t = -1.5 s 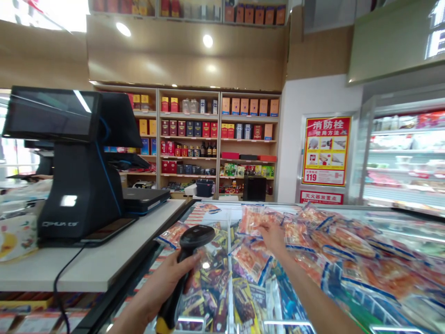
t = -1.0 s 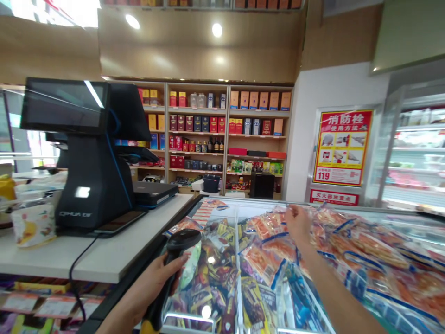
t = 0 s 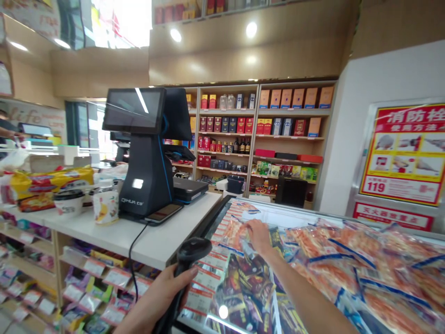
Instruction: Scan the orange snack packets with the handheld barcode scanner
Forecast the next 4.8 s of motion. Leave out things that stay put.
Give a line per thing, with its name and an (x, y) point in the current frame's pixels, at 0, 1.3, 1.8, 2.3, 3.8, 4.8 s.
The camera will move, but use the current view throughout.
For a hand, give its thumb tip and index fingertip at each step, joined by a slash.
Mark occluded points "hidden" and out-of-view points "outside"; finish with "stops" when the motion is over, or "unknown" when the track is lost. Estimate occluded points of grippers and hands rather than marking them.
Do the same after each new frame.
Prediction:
black and yellow handheld barcode scanner: (185, 269) (233, 253) (219, 248) (208, 244) (262, 290) (281, 293)
orange snack packet with blue edges: (236, 235) (392, 226) hidden hidden hidden hidden
orange snack packet with blue edges: (247, 210) (247, 210) (245, 206) (241, 215) (303, 231) (323, 242)
left hand: (200, 264)/(195, 282) (246, 249)/(236, 266) unknown
right hand: (248, 228)/(244, 228) (371, 217)/(364, 210) (248, 214)/(248, 206) (249, 222)/(247, 224) (315, 242)/(309, 241) (339, 256)/(332, 253)

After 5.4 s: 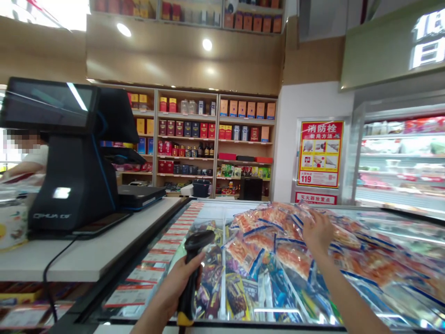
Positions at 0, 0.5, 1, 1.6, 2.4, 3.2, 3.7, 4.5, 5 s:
black and yellow handheld barcode scanner: (193, 263) (241, 234) (261, 228) (243, 247) (252, 243) (267, 229) (273, 229) (254, 241) (256, 238)
orange snack packet with blue edges: (243, 254) hidden hidden (204, 229) (188, 227) (182, 223) stops
orange snack packet with blue edges: hidden hidden (239, 218) (239, 218) (239, 218) (239, 218) (241, 223) (211, 218) (201, 216)
left hand: (206, 251)/(202, 268) (234, 223)/(237, 225) unknown
right hand: (302, 219)/(303, 213) (241, 226)/(235, 225) (259, 220)/(255, 227) (238, 237)/(237, 251) (247, 230)/(247, 244) (262, 218)/(262, 229) (267, 217)/(266, 228) (249, 227)/(247, 244) (251, 225)/(250, 241)

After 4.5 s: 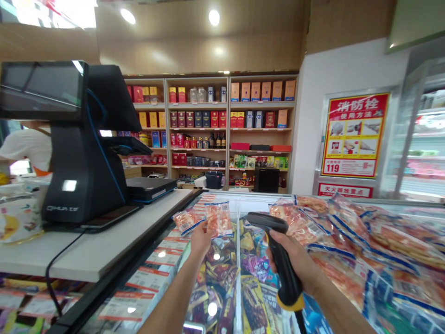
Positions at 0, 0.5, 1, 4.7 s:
black and yellow handheld barcode scanner: (279, 250) (281, 246) (335, 238) (339, 241)
orange snack packet with blue edges: (219, 219) (206, 217) (201, 221) (193, 218)
left hand: (212, 229)/(211, 224) (202, 224)/(198, 218) (193, 219)/(183, 210) (283, 237)/(274, 230)
right hand: (271, 231)/(270, 254) (274, 228)/(272, 249) (327, 223)/(323, 232) (334, 223)/(328, 235)

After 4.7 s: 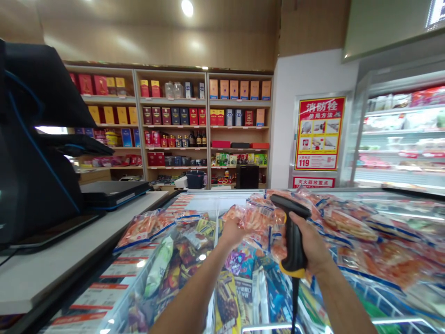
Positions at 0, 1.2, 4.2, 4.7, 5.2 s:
black and yellow handheld barcode scanner: (293, 230) (267, 248) (236, 245) (236, 251) (239, 242)
orange snack packet with blue edges: (238, 219) (189, 222) (182, 214) (174, 205) (174, 205)
orange snack packet with blue edges: hidden (218, 220) hidden (197, 227) (196, 222)
left hand: (252, 232)/(245, 226) (190, 228)/(182, 229) (176, 226)/(173, 223) (181, 235)/(161, 221) (203, 237)/(204, 225)
right hand: (288, 214)/(285, 225) (261, 228)/(260, 246) (228, 226)/(229, 242) (230, 231)/(230, 253) (233, 235)/(236, 251)

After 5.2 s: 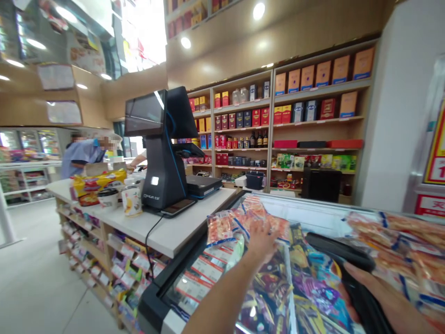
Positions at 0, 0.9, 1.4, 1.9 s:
black and yellow handheld barcode scanner: (353, 278) (368, 284) outside outside
orange snack packet with blue edges: (274, 227) (238, 218) hidden hidden
orange snack packet with yellow-edged label: hidden hidden (372, 278) (356, 271)
left hand: (282, 246)/(281, 233) (219, 233)/(210, 218) (276, 239)/(267, 221) (302, 243)/(299, 241)
right hand: (341, 265)/(345, 287) (352, 255)/(350, 278) outside outside

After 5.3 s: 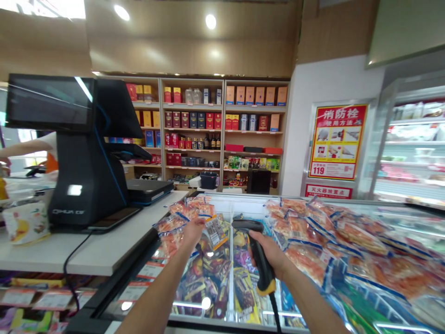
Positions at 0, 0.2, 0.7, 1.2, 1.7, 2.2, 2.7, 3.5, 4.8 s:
black and yellow handheld barcode scanner: (258, 250) (251, 250) (254, 246) (257, 248) (241, 241) (209, 242) (193, 252) (196, 260) (150, 273)
orange snack packet with yellow-edged label: hidden (217, 233) (204, 231) (197, 241) (195, 237) (195, 237) hidden hidden hidden
orange snack packet with blue edges: hidden hidden hidden hidden hidden hidden hidden (262, 212) (224, 226)
right hand: (250, 231)/(250, 247) (244, 231)/(244, 246) (247, 229)/(246, 244) (250, 232)/(250, 246) (239, 226)/(234, 232) (292, 227)/(291, 228) unknown

